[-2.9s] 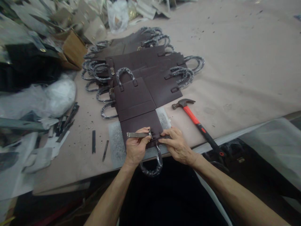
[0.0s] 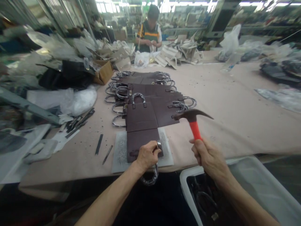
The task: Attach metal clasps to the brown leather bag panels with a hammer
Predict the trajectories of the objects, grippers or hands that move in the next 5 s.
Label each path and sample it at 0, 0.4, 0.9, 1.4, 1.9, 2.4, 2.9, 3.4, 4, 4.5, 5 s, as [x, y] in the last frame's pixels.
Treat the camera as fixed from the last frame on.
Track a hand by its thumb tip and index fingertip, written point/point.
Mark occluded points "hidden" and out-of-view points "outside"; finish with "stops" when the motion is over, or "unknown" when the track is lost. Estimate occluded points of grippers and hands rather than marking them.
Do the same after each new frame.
red and black claw hammer: [198, 141] [272, 142] [190, 146] [187, 149] stops
two-pronged metal punch: [159, 145] [159, 144] [159, 146] [149, 140] [81, 143] [80, 152] stops
left hand: [158, 149]/[159, 151] [158, 149]/[158, 151] [158, 150]/[159, 151] [154, 142]/[154, 143] [86, 149]/[82, 156] [128, 155]/[130, 153] [131, 158]/[135, 157] [128, 158]/[132, 161] [128, 158]/[134, 159] [97, 153]/[98, 153] [100, 145]/[97, 149]
right hand: [194, 141]/[190, 145] [215, 148]/[205, 151] [189, 146]/[191, 153] [159, 151]/[155, 142] [158, 150]/[153, 148] [154, 151]/[152, 152] [158, 152]/[156, 155] [158, 157]/[152, 157] [154, 159]/[151, 157] [151, 151]/[153, 155] [152, 151]/[152, 155]

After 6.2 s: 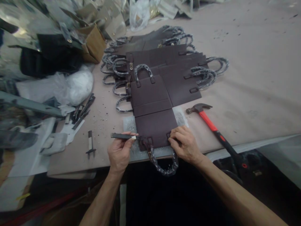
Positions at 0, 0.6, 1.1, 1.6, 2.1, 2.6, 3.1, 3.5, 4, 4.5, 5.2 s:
red and black claw hammer: [216, 132] [216, 132] [216, 132] [216, 132] [216, 132] [216, 132] [216, 132] [216, 132] [214, 130] [216, 137] [207, 151]
flat black chisel punch: [124, 136] [148, 136] [151, 141] [153, 138] [154, 137] [154, 135] [152, 134] [153, 136] [155, 136] [155, 138] [156, 142]
left hand: [134, 137]/[131, 133] [151, 138]/[153, 136] [154, 141]/[155, 138] [155, 139]/[156, 137] [155, 138]/[157, 136] [155, 138]/[157, 136] [154, 136]/[156, 135] [155, 138]/[157, 136] stops
right hand: [170, 137]/[171, 141] [170, 138]/[172, 141] [171, 138]/[172, 141] [171, 138]/[172, 142] [171, 138]/[172, 142] [171, 138]/[172, 142] [171, 138]/[173, 142] [171, 138]/[172, 142] [202, 128]/[201, 121] [210, 132]/[210, 139] [203, 157]/[214, 165]

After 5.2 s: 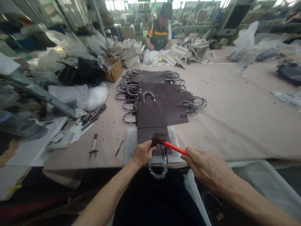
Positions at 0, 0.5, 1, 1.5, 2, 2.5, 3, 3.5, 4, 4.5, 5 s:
red and black claw hammer: [187, 153] [195, 147] [195, 150] [195, 150] [195, 150] [195, 150] [195, 150] [195, 150] [195, 150] [197, 154] [203, 147]
flat black chisel punch: [153, 146] [153, 143] [153, 143] [151, 141] [151, 140] [153, 140] [154, 140] [155, 142] stops
right hand: [182, 152]/[189, 159] [192, 144]/[192, 145] [162, 148]/[161, 141] [162, 148]/[161, 141] [162, 148]/[161, 141] [162, 148]/[161, 141] [162, 149]/[161, 141] [162, 148]/[161, 141] [182, 143]/[183, 138] [190, 147]/[191, 151] [191, 149]/[194, 156]

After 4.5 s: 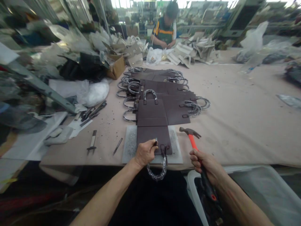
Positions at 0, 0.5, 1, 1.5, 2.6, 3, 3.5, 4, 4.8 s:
red and black claw hammer: [198, 157] [205, 150] [193, 159] [194, 150] [195, 151] stops
flat black chisel punch: [155, 143] [156, 141] [156, 147] [156, 142] [104, 134] stops
thin round hole punch: [118, 146] [118, 146] [118, 146] [118, 146] [119, 141] [122, 138] [149, 141] [151, 141] [156, 144]
left hand: [155, 145]/[158, 144] [155, 145]/[158, 143] [155, 146]/[158, 145] [157, 146]/[158, 143] [121, 144]/[117, 145] [127, 137]/[122, 136] [151, 139]/[150, 140] [152, 140]/[153, 142] [156, 144]/[158, 146]
right hand: [191, 149]/[192, 154] [193, 151]/[196, 160] [187, 159]/[195, 168] [180, 146]/[181, 140] [160, 149]/[159, 141] [160, 150]/[159, 142] [160, 151]/[159, 142] [160, 151]/[159, 142] [194, 151]/[196, 148]

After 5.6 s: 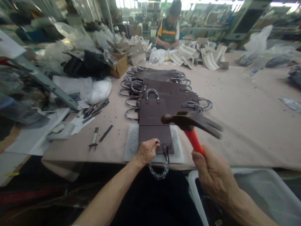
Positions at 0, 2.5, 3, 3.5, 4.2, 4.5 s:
brown leather bag panel with handles: [154, 125] hidden [101, 173] outside hidden hidden
thin round hole punch: [157, 143] hidden hidden hidden [124, 136] [124, 136]

